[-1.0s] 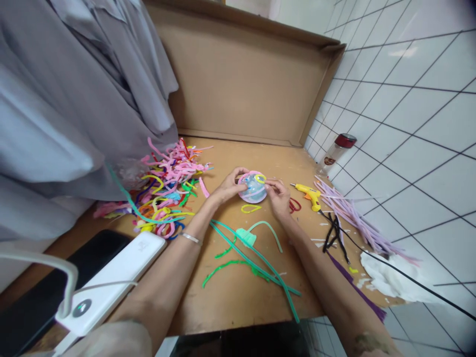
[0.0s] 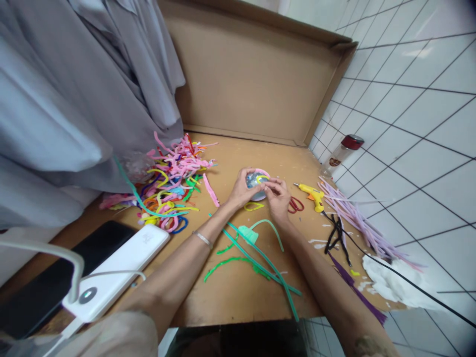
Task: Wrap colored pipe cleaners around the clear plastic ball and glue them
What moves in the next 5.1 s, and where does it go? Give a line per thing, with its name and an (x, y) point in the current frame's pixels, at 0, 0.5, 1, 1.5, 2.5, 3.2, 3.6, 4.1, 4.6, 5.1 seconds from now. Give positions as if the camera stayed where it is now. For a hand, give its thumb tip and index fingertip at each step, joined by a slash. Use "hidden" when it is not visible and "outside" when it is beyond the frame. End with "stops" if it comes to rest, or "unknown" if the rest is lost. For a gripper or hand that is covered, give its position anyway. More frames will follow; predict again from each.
left hand: (263, 186)/(254, 171) (260, 186)/(258, 173) (261, 187)/(259, 174) (260, 184)/(260, 175) (258, 184)/(259, 175) (257, 185)/(259, 176) (256, 185)/(258, 176) (257, 185)/(258, 176) (255, 184)/(257, 177) (254, 181)/(256, 176)

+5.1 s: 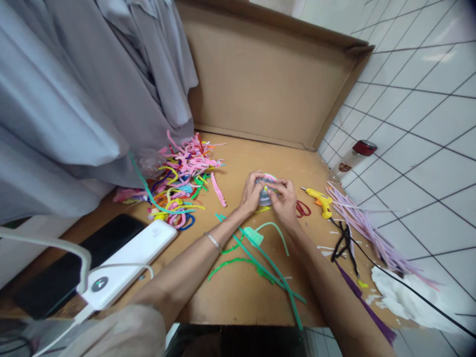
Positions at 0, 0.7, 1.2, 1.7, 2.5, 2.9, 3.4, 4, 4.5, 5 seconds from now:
right hand: (269, 190)/(264, 185) (274, 187)/(275, 179) (269, 191)/(267, 187) (268, 191)/(264, 190) (270, 191)/(265, 193) (273, 191)/(273, 188) (276, 188)/(271, 187) (275, 187)/(269, 185) (270, 188)/(272, 186) (276, 189)/(276, 189)

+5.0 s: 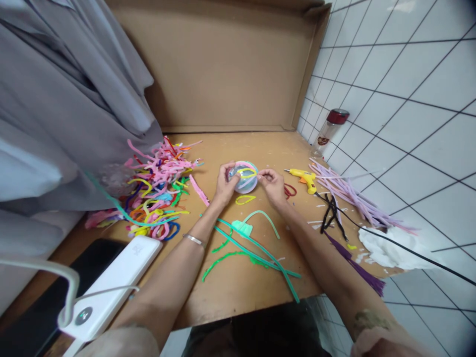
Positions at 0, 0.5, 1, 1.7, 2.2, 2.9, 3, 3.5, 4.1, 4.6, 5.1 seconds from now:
left hand: (241, 174)/(235, 167) (240, 173)/(235, 166) (240, 174)/(236, 166) (241, 173)/(236, 166) (241, 174)/(236, 167) (242, 173)/(237, 166) (242, 174)/(237, 167) (242, 174)/(237, 167) (246, 177)/(242, 168) (249, 179)/(246, 169) (252, 183)/(248, 170)

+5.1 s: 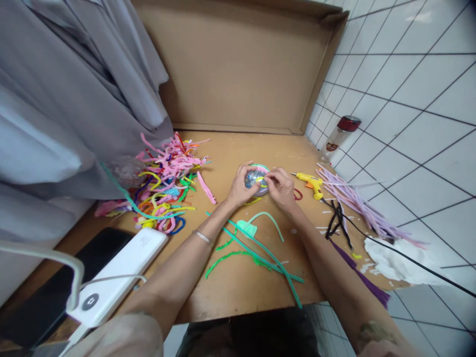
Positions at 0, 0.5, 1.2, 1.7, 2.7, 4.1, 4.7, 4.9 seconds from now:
left hand: (259, 184)/(256, 171) (259, 183)/(256, 171) (259, 181)/(257, 171) (257, 177)/(254, 170) stops

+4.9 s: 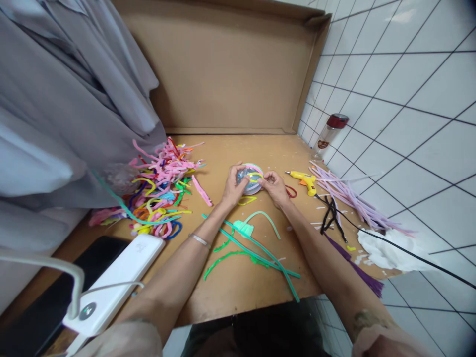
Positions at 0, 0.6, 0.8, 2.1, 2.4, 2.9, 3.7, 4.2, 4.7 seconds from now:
right hand: (256, 179)/(265, 178) (252, 179)/(263, 175) (252, 179)/(263, 175) (259, 174)/(263, 175) (264, 171)/(264, 177) (261, 172)/(266, 178) (257, 174)/(265, 176) (265, 168)/(266, 178) (261, 176)/(266, 177)

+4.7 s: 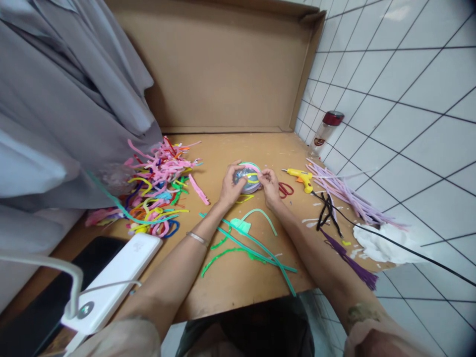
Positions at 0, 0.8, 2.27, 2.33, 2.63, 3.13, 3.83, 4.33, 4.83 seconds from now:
left hand: (245, 177)/(244, 169) (244, 175)/(241, 167) (247, 175)/(246, 167) (246, 174)/(246, 167) (246, 176)/(245, 167) (247, 175)/(246, 167) (249, 178)/(245, 163) (258, 182)/(246, 165) (257, 182)/(247, 165)
right hand: (258, 173)/(262, 175) (258, 177)/(262, 176) (248, 180)/(261, 174) (248, 180)/(261, 174) (248, 180)/(260, 174) (251, 179)/(261, 175) (261, 173)/(263, 174) (255, 180)/(262, 174) (254, 182)/(262, 174)

